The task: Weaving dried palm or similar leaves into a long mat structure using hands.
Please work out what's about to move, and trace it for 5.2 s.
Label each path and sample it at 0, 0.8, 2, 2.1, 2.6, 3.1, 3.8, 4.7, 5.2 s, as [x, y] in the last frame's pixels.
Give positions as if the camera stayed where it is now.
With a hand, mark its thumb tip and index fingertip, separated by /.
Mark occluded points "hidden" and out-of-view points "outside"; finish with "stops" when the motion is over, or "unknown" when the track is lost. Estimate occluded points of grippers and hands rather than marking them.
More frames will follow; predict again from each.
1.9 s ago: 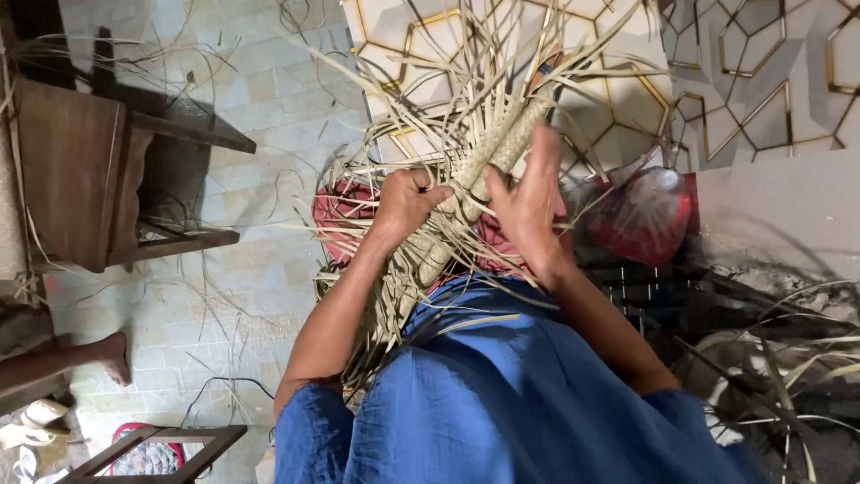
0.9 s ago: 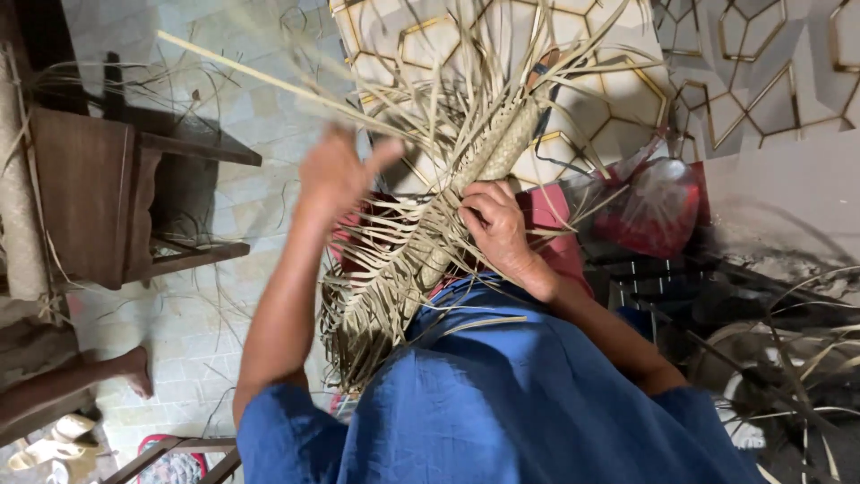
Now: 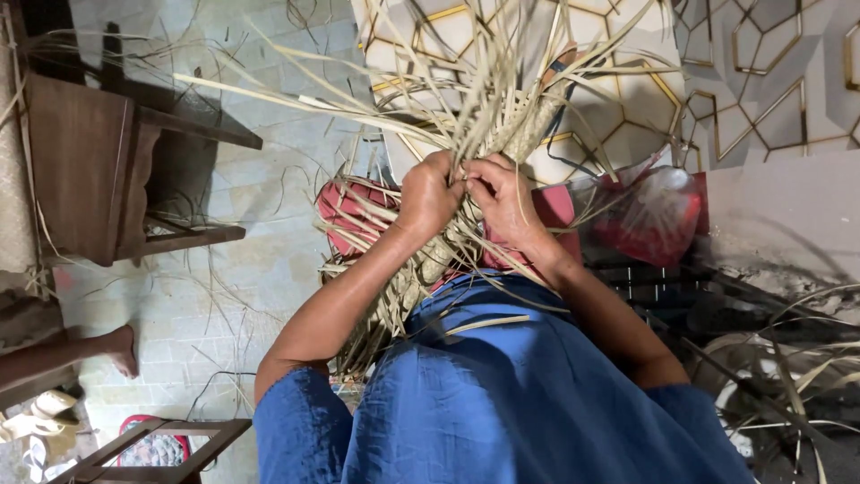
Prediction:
left hand: [472, 188]/[463, 175] [452, 154]/[442, 187] [441, 194]/[443, 195] [439, 197]/[444, 198] [457, 192]/[458, 199] [449, 202]/[446, 206] [456, 203]/[448, 205] [453, 196]/[445, 203] [461, 198]/[458, 202]
right hand: [465, 181]/[462, 171] [410, 256]/[400, 222] [474, 205]/[476, 197] [476, 206]/[478, 196] [459, 169]/[457, 167] [455, 238]/[461, 236] [479, 184]/[463, 177] [486, 182]/[478, 176] [501, 151]/[487, 140]

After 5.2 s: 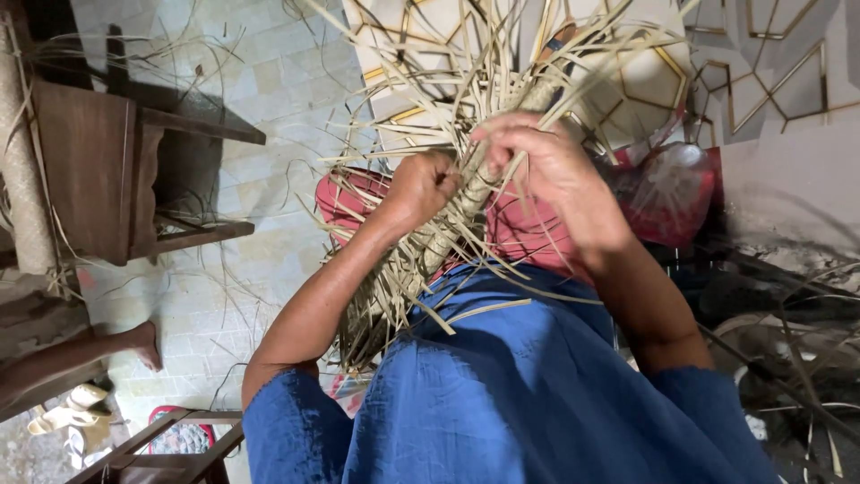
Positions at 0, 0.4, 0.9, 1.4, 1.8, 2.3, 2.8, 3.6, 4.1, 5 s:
left hand: [458, 186]/[455, 190] [453, 173]/[447, 188] [463, 179]/[453, 189] [462, 182]/[454, 185] [459, 172]/[452, 181] [468, 171]/[453, 184] [456, 169]/[461, 165] [418, 56]/[398, 70] [455, 165]/[426, 152] [446, 149]/[422, 152]
right hand: [493, 136]/[478, 125] [465, 177]/[470, 170] [473, 185]/[476, 187] [480, 143]/[473, 141] [464, 152]/[462, 150] [479, 179]/[485, 173] [612, 201]/[583, 179] [488, 237]/[486, 240] [481, 195]/[480, 199] [438, 223]/[437, 211]

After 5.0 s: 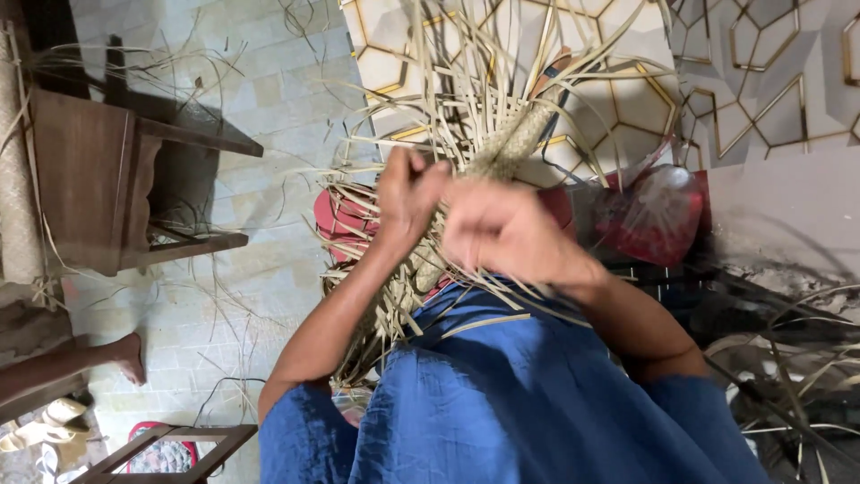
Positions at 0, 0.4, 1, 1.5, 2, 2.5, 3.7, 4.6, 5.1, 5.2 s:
left hand: [447, 168]/[424, 171] [453, 193]/[447, 196] [443, 195]/[440, 197] [442, 197]/[446, 199] [445, 200]/[447, 202] [450, 203]/[449, 202] [457, 196]/[450, 201] stops
right hand: [441, 241]/[440, 230] [467, 215]/[473, 223] [472, 213]/[471, 194] [448, 170]/[448, 160] [464, 223]/[452, 214] [470, 189]/[456, 178] [474, 195]/[472, 200] [470, 187]/[473, 184] [484, 181]/[477, 173] [486, 164]/[478, 157]

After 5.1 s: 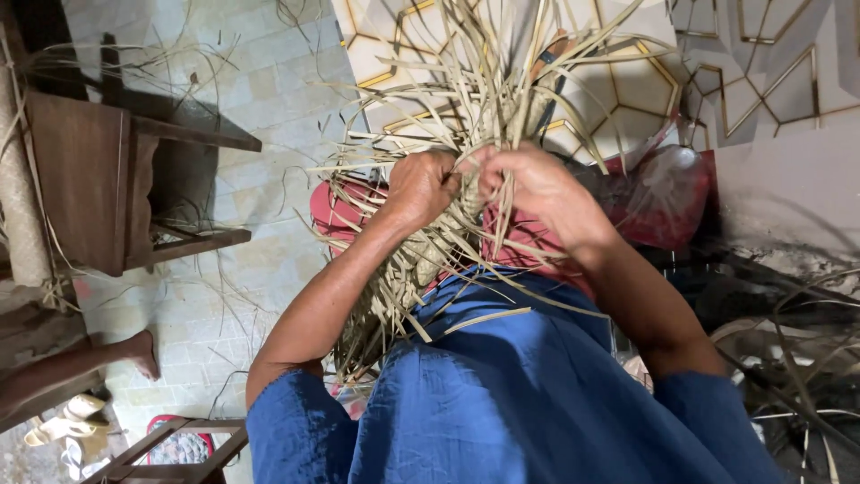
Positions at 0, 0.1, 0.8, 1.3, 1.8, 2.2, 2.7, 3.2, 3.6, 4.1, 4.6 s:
left hand: [457, 183]/[446, 189] [460, 183]/[449, 189] [459, 172]/[455, 184] [474, 168]/[463, 176] [465, 158]/[459, 162] [456, 92]/[432, 117] [465, 185]/[441, 148] [463, 177]/[440, 149] [459, 177]/[439, 150] [451, 170]/[428, 128] [454, 170]/[444, 132]
right hand: [482, 171]/[475, 163] [483, 153]/[475, 146] [469, 184]/[470, 177] [616, 194]/[667, 149] [480, 229]/[482, 226] [479, 235]/[481, 237] [480, 182]/[476, 177] [475, 155]/[451, 154] [475, 151]/[448, 148] [465, 163]/[461, 151] [463, 183]/[455, 164]

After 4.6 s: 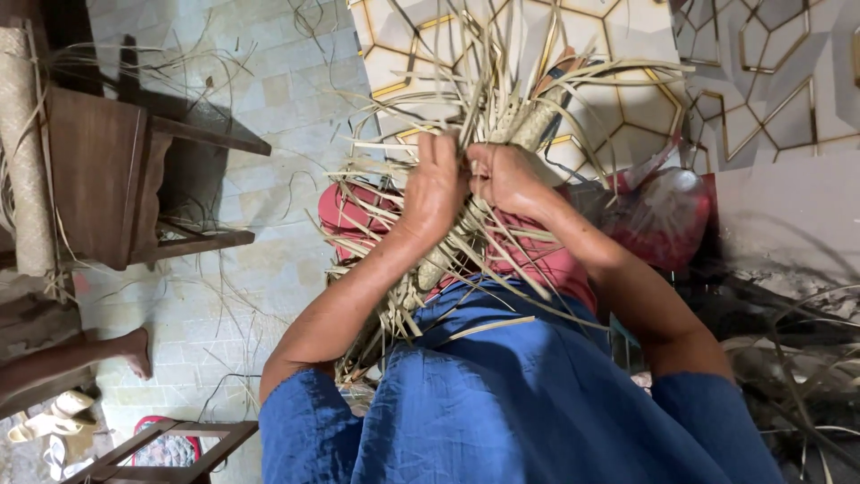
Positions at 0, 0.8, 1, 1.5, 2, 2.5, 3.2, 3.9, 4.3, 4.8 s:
left hand: [462, 179]/[454, 141] [464, 180]/[452, 183] [474, 188]/[468, 165] [303, 181]/[280, 153] [457, 182]/[441, 181] [452, 189]/[450, 188] [449, 192]/[460, 194] [455, 193]/[454, 196] [459, 193]/[457, 194] [455, 182]/[457, 191]
right hand: [470, 191]/[463, 173] [480, 184]/[474, 176] [481, 186]/[475, 176] [478, 187]/[474, 173] [463, 214]/[468, 198] [463, 211]/[469, 198] [475, 179]/[483, 182] [476, 200]/[472, 194] [488, 152]/[474, 141] [477, 213]/[482, 211]

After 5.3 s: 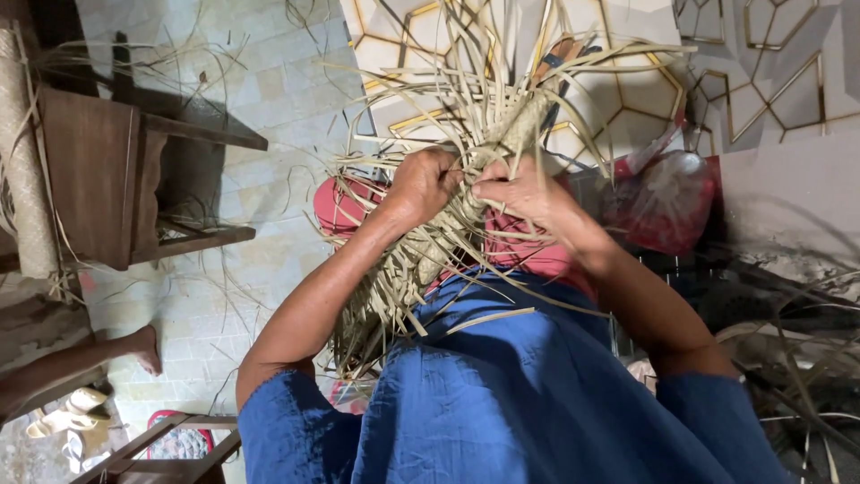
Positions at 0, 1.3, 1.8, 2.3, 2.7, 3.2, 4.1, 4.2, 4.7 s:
left hand: [461, 181]/[455, 185] [463, 174]/[451, 184] [467, 176]/[453, 184] [467, 175]/[461, 180] [468, 174]/[454, 186] [474, 169]/[464, 179] [390, 45]/[384, 64] [421, 84]/[409, 104] [475, 176]/[465, 175]
right hand: [468, 190]/[472, 186] [476, 182]/[481, 179] [488, 166]/[481, 169] [481, 149]/[474, 137] [476, 143]/[482, 135] [548, 136]/[555, 133] [490, 242]/[497, 243] [489, 221]/[506, 242] [573, 193]/[581, 222]

